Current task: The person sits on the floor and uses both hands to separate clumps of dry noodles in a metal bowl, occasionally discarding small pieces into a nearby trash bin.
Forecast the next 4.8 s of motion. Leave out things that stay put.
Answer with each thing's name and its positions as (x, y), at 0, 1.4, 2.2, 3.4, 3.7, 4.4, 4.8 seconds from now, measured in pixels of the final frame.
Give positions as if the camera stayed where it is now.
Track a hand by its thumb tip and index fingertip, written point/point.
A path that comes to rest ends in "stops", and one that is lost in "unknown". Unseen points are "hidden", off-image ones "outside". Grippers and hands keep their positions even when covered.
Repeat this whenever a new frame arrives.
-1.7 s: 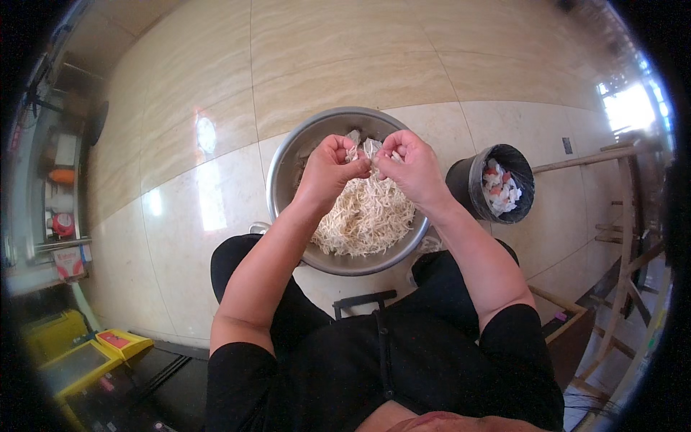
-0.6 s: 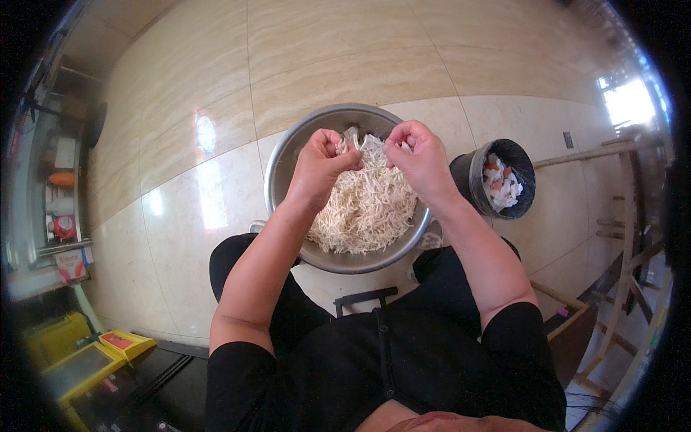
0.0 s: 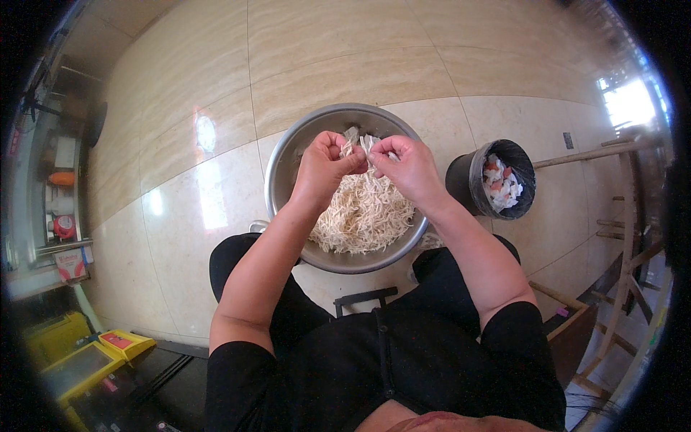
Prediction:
left hand: (361, 153)/(347, 145) (358, 158)/(358, 145) (366, 162)/(358, 145) (362, 154)/(361, 153) (364, 152)/(363, 154) (358, 152)/(345, 145) (360, 157)/(345, 145)

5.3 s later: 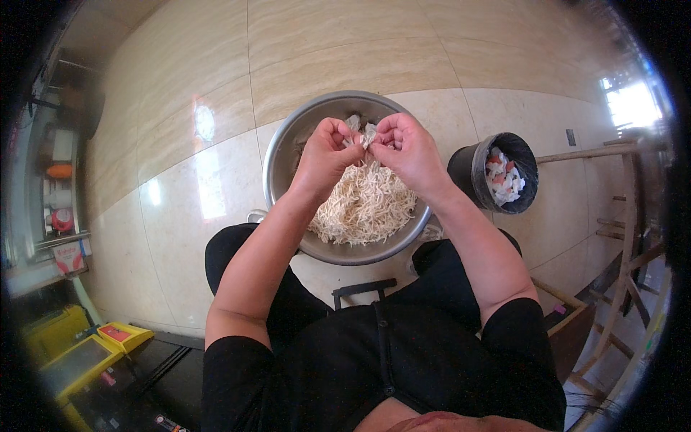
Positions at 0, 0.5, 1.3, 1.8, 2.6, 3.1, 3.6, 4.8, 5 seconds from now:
right hand: (373, 143)/(378, 131) (376, 141)/(374, 137) (369, 148)/(369, 148) (371, 143)/(369, 145) (371, 150)/(371, 150) (372, 144)/(370, 133) (376, 140)/(372, 129) (373, 144)/(372, 146) (375, 144)/(373, 146)

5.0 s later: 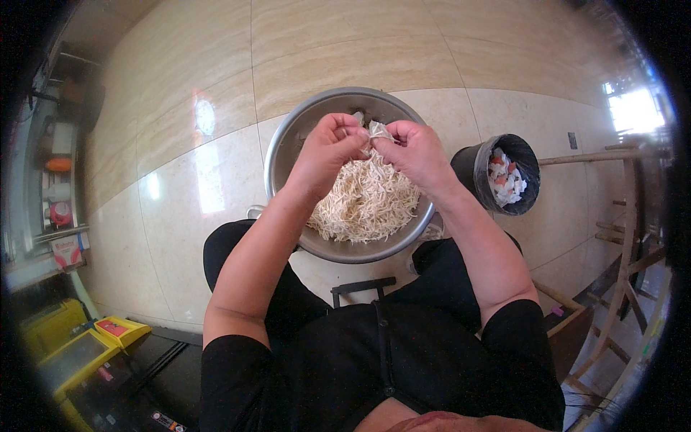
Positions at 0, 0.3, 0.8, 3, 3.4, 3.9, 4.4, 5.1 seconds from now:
clump of pale noodle strands: (374, 135) (370, 135) (366, 137) (365, 148) hidden hidden hidden hidden
left hand: (363, 137)/(356, 126) (359, 133)/(353, 125) (362, 139)/(357, 129) (363, 153)/(362, 143) (361, 187)/(363, 181) (351, 146)/(347, 143) (360, 145)/(352, 137) (363, 146)/(354, 137)
right hand: (379, 141)/(376, 143) (376, 143)/(376, 147) (373, 140)/(364, 142) (384, 149)/(379, 141) (385, 167)/(389, 168) (380, 160)/(384, 159) (379, 147)/(381, 149) (377, 144)/(377, 147)

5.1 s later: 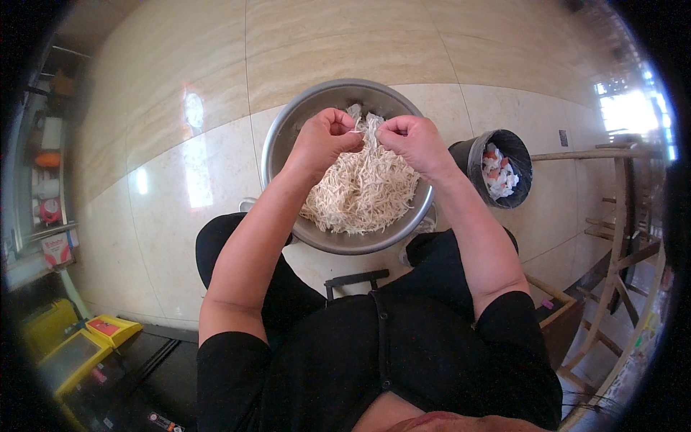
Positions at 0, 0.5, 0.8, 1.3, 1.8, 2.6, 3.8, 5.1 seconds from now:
left hand: (364, 137)/(354, 129) (365, 135)/(356, 127) (364, 135)/(354, 126) (362, 135)/(349, 122) (360, 138)/(351, 123) (352, 165)/(342, 155) (338, 145)/(334, 144) (330, 145)/(318, 146)
right hand: (377, 136)/(377, 138) (374, 133)/(372, 137) (373, 132)/(370, 137) (375, 131)/(373, 138) (375, 132)/(373, 130) (378, 147)/(375, 146) (347, 136)/(347, 137) (372, 133)/(380, 120)

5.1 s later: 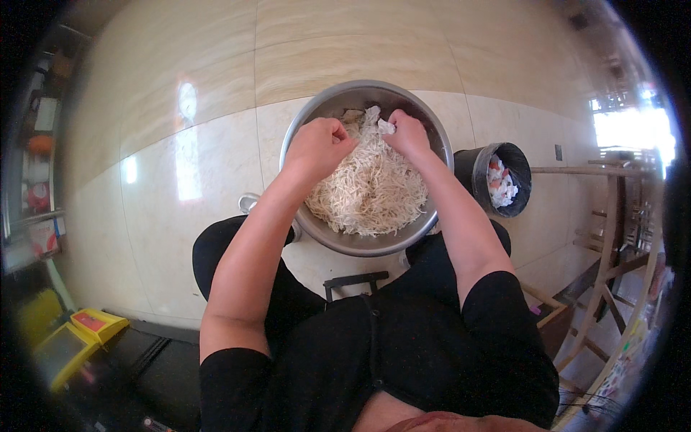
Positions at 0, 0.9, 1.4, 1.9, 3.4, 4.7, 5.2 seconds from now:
dense pale noodle chunk: (385, 127) (421, 122) (523, 127) (552, 163) (395, 131) (380, 141) (387, 135)
left hand: (355, 144)/(340, 144) (360, 136)/(348, 135) (357, 143)/(349, 141) (354, 141)/(347, 140) (383, 135)/(383, 134) (369, 151)/(365, 150) (375, 135)/(381, 135)
right hand: (387, 136)/(395, 124) (414, 123)/(409, 115) (533, 98)/(518, 108) (573, 147)/(564, 160) (397, 134)/(394, 119) (366, 140)/(367, 131) (386, 135)/(383, 129)

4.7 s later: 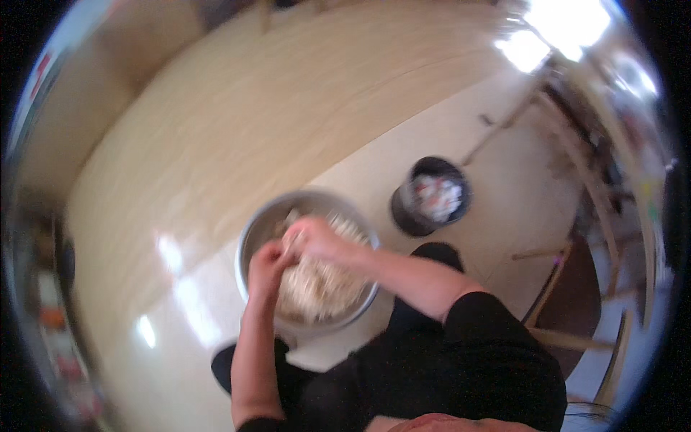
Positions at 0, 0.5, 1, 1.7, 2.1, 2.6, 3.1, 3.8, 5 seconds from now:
dense pale noodle chunk: (292, 244) (291, 239) (286, 240) (282, 241) (283, 242) (280, 238) stops
left hand: (288, 255)/(287, 255) (284, 243)/(289, 240) (286, 246)/(287, 240) (279, 246)/(280, 243) (279, 246)/(282, 250) (275, 245)/(274, 246) (281, 248)/(273, 245) stops
right hand: (283, 248)/(282, 240) (289, 239)/(287, 234) (291, 240)/(286, 229) (288, 243)/(283, 231) (289, 244)/(285, 231) (291, 237)/(290, 225) (286, 246)/(284, 231) (290, 239)/(290, 227) (290, 240)/(292, 234)

